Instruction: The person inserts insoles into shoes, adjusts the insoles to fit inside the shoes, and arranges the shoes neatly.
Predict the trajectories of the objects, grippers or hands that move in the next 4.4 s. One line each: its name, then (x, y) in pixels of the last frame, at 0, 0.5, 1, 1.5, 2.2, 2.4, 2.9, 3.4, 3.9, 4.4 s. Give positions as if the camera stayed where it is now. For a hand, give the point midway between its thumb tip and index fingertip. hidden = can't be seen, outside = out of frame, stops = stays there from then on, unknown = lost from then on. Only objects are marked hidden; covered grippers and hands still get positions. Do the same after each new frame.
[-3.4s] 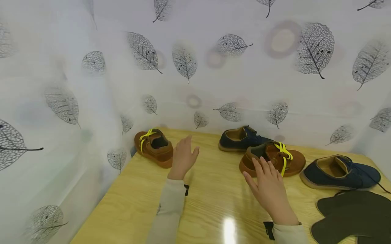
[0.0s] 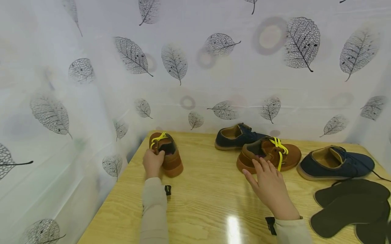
brown shoe with yellow laces: (166, 152) (174, 155) (181, 157) (189, 160) (200, 164) (204, 165) (211, 169) (213, 170) (213, 173) (213, 174)
left hand: (158, 153) (164, 153) (172, 155) (179, 157) (190, 160) (194, 161) (200, 163) (201, 163) (201, 166) (203, 169)

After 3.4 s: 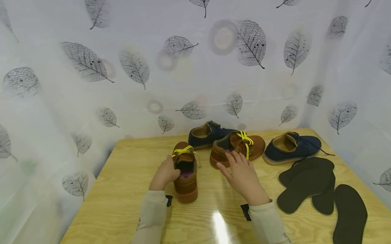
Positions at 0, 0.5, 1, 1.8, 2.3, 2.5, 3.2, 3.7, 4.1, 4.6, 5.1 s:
brown shoe with yellow laces: (185, 171) (185, 174) (184, 175) (183, 173) (182, 173) (181, 173) (177, 173) (177, 173) (176, 174) (171, 172) (171, 172)
black insole: (305, 188) (305, 188) (305, 188) (305, 188) (305, 188) (303, 188) (302, 188) (305, 188) (308, 186) (304, 168) (279, 150)
right hand: (222, 159) (222, 160) (223, 161) (262, 162) (300, 179) (300, 181) (301, 184) (310, 182) (314, 180) (311, 163) (282, 152)

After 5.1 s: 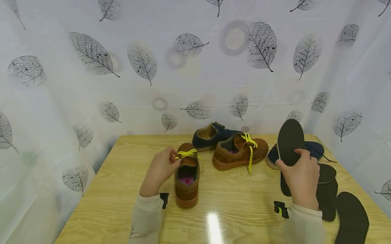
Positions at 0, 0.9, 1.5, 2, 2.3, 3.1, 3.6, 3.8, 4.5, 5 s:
brown shoe with yellow laces: (187, 175) (187, 175) (187, 175) (187, 175) (187, 175) (182, 175) (179, 174) stops
black insole: (291, 155) (227, 150) (218, 168) (213, 169) (211, 170) (208, 175) (201, 196) (196, 192) (182, 178) (182, 178)
left hand: (179, 159) (208, 156) (215, 166) (212, 170) (212, 169) (184, 163) stops
right hand: (288, 156) (236, 161) (221, 169) (217, 171) (216, 171) (212, 171) (203, 191) (199, 188) (189, 176) (188, 174)

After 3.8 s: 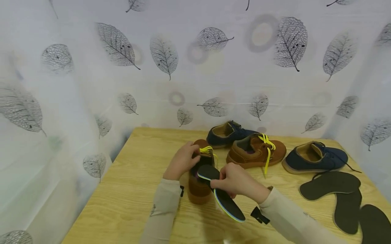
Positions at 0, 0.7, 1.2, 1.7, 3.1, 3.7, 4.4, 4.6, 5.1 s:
black insole: (221, 192) (206, 176) (205, 176) (204, 177) (206, 161) (203, 170) (201, 167) (198, 168) (196, 170)
right hand: (217, 187) (206, 174) (205, 172) (203, 171) (195, 174) (199, 187) (199, 176) stops

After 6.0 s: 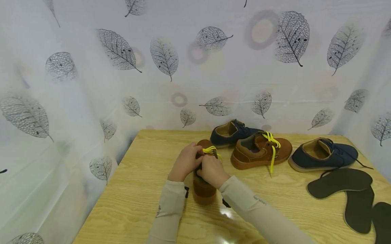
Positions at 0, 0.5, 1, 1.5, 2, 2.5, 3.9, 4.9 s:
black insole: (200, 176) (203, 178) (205, 178) (200, 175) (200, 175) (204, 173) (207, 169) (207, 169)
right hand: (200, 170) (199, 171) (200, 172) (202, 168) (202, 168) (202, 170) (260, 161) (269, 154)

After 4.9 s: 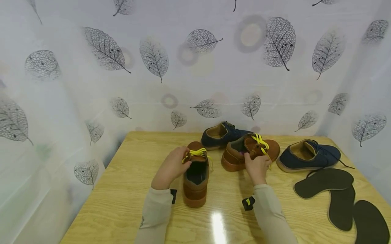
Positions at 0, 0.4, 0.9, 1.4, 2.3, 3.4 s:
brown shoe with yellow laces: (250, 152) (249, 155) (249, 162) (251, 166) (247, 177) (238, 176)
right hand: (258, 155) (259, 157) (257, 164) (263, 168) (260, 175) (250, 171)

